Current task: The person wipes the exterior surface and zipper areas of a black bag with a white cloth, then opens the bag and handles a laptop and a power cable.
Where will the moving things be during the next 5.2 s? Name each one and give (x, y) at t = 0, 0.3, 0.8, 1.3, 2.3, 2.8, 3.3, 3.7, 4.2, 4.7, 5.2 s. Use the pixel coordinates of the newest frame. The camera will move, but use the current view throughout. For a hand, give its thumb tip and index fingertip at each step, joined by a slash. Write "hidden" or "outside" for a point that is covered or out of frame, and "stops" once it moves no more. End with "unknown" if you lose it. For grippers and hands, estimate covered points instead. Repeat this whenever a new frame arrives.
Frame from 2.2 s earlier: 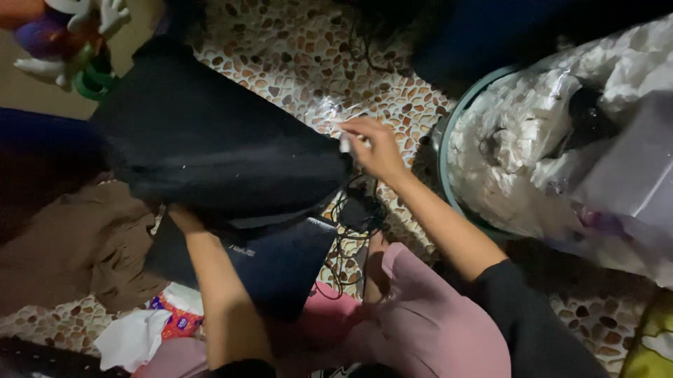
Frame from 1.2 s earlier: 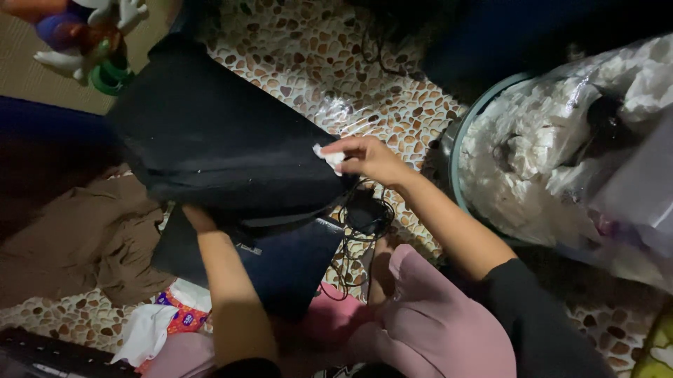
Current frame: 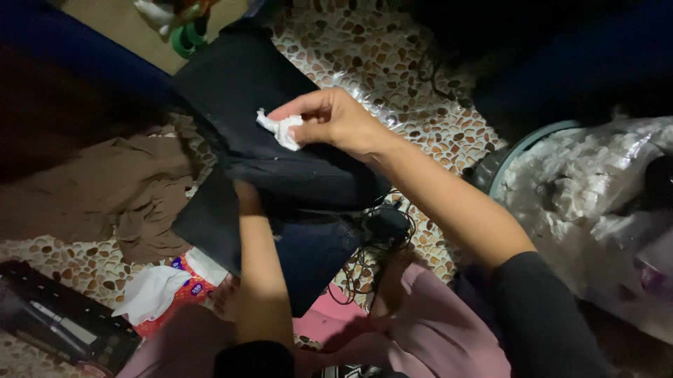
black bag: (268, 136) (277, 137) (266, 124) (289, 135) (306, 131) (316, 116) (337, 117) (319, 108) (323, 106) (352, 76) (382, 93)
small white cloth: (282, 128) (302, 109) (291, 167) (380, 123) (322, 92) (363, 97) (358, 45) (435, 73) (448, 46) (466, 11) (474, 65)
left hand: (241, 158)/(247, 143) (262, 159)/(265, 157) (264, 158)/(266, 150) (265, 169)/(252, 148) (253, 161)/(263, 150) (269, 158)/(261, 157) (281, 152)/(278, 150) (268, 153)/(266, 147) (277, 146)/(267, 131) (291, 123)/(289, 86) (354, 19)/(347, 39)
right hand: (291, 137)/(273, 119) (308, 106)/(292, 88) (307, 169)/(289, 153) (394, 127)/(378, 110) (322, 108)/(303, 85) (393, 117)/(365, 111) (392, 67)/(374, 57) (459, 70)/(440, 60) (388, 90)/(367, 86) (485, 19)/(458, 3) (479, 86)/(475, 66)

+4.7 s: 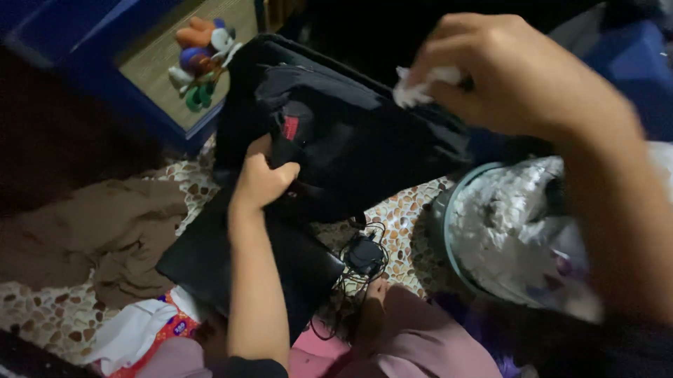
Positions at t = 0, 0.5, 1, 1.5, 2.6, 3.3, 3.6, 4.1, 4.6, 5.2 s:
black bag: (336, 126) (363, 137) (411, 165) (458, 144) (428, 171) (395, 154) (405, 152) (394, 163) (381, 168) (374, 163)
small white cloth: (419, 86) (427, 119) (462, 144) (511, 100) (455, 130) (451, 77) (445, 82) (415, 115) (421, 127) (416, 125)
left hand: (287, 162)/(286, 133) (343, 87)/(337, 99) (401, 159)/(389, 157) (433, 130)/(408, 114) (439, 138)/(414, 116) (407, 128)/(378, 98) (414, 142)/(379, 105) (389, 118)/(362, 98) (389, 111)/(361, 96) (378, 108)/(342, 104)
right hand: (431, 92)/(413, 82) (432, 133)/(428, 120) (473, 157)/(474, 148) (515, 114)/(510, 91) (471, 131)/(473, 125) (458, 80)/(460, 71) (457, 80)/(463, 73) (428, 116)/(415, 106) (410, 149)/(415, 134) (405, 150)/(410, 144)

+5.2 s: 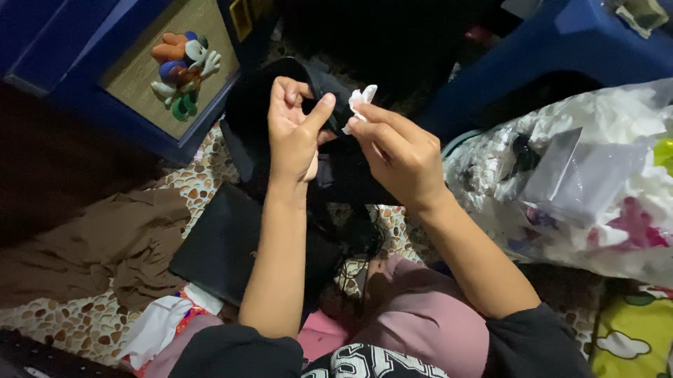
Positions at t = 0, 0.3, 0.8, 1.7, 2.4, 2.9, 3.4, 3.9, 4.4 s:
small white cloth: (361, 105) (357, 112) (373, 94) (348, 94) (386, 91) (368, 114) (386, 115) (398, 102) (383, 115)
left hand: (331, 97)/(298, 98) (314, 92)/(283, 93) (305, 89)/(275, 92) (324, 101)/(294, 100) (322, 100)/(290, 100) (317, 99)/(287, 99) (308, 99)/(279, 100) (299, 94)/(269, 99) (306, 99)/(274, 102)
right hand: (357, 128)/(358, 122) (365, 133)/(364, 130) (384, 102)/(387, 77) (360, 119)/(350, 91) (392, 97)/(390, 84) (378, 129)/(372, 108) (392, 129)/(390, 117) (406, 116)/(405, 99) (385, 132)/(386, 120)

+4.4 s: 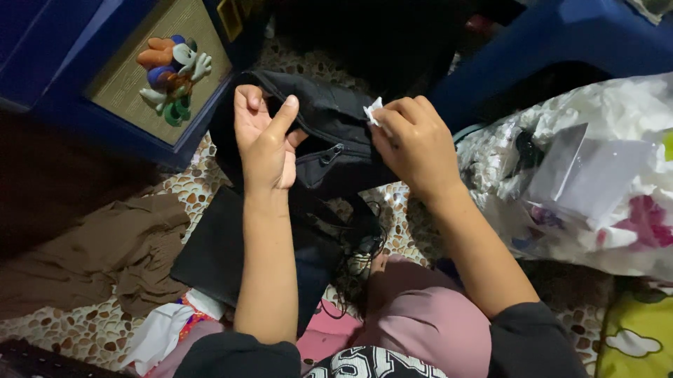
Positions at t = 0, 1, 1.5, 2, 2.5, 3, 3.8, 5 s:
black bag: (324, 136) (318, 133) (320, 133) (333, 135) (358, 135) (359, 135) (342, 134) (257, 147)
small white cloth: (373, 111) (370, 132) (387, 118) (410, 112) (436, 98) (423, 104) (465, 104) (345, 133)
left hand: (293, 98)/(260, 103) (276, 94)/(245, 97) (278, 95)/(246, 100) (291, 101)/(262, 109) (333, 125)/(303, 130) (334, 124)/(305, 128) (323, 31)/(314, 4) (199, 119)/(199, 110)
right hand: (376, 129)/(377, 117) (388, 139)/(370, 130) (400, 129)/(380, 112) (410, 112)/(416, 112) (416, 94)/(459, 76) (404, 97)/(444, 78) (483, 97)/(488, 70) (344, 137)/(343, 124)

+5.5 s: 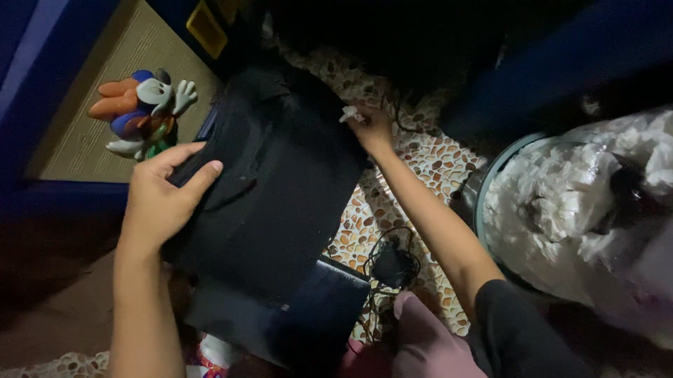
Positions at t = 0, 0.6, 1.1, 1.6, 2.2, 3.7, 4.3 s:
black bag: (273, 184) (275, 186) (269, 192) (259, 200) (256, 209) (261, 257) (271, 249)
small white cloth: (350, 113) (354, 110) (350, 133) (310, 221) (305, 294) (317, 245) (304, 225)
left hand: (218, 165)/(215, 148) (229, 177)/(225, 157) (215, 177)/(210, 158) (211, 180)/(207, 161) (206, 178)/(201, 161) (209, 235)/(248, 222) (260, 218)/(246, 204)
right hand: (348, 120)/(349, 108) (347, 113)/(353, 99) (355, 143)/(358, 126) (320, 228)/(308, 220) (312, 271)/(300, 266) (321, 243)/(314, 254) (308, 230)/(310, 209)

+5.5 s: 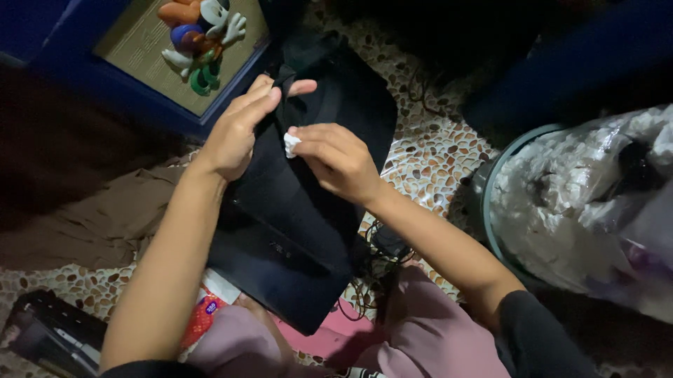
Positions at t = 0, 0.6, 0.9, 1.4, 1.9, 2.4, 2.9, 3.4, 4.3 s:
small white cloth: (291, 145) (309, 109) (307, 119) (299, 149) (309, 146) (321, 119) (320, 128) (312, 139) (327, 145)
left hand: (277, 92)/(308, 87) (283, 90)/(311, 72) (289, 89)/(319, 70) (288, 86)/(319, 71) (275, 78)/(308, 61) (289, 78)/(323, 62) (291, 74)/(325, 55) (288, 77)/(321, 58) (283, 80)/(315, 69)
right hand: (303, 152)/(299, 147) (308, 117)/(306, 89) (312, 125)/(306, 106) (301, 169)/(297, 141) (320, 148)/(308, 138) (328, 120)/(322, 103) (332, 135)/(316, 108) (320, 150)/(342, 152) (338, 152)/(351, 144)

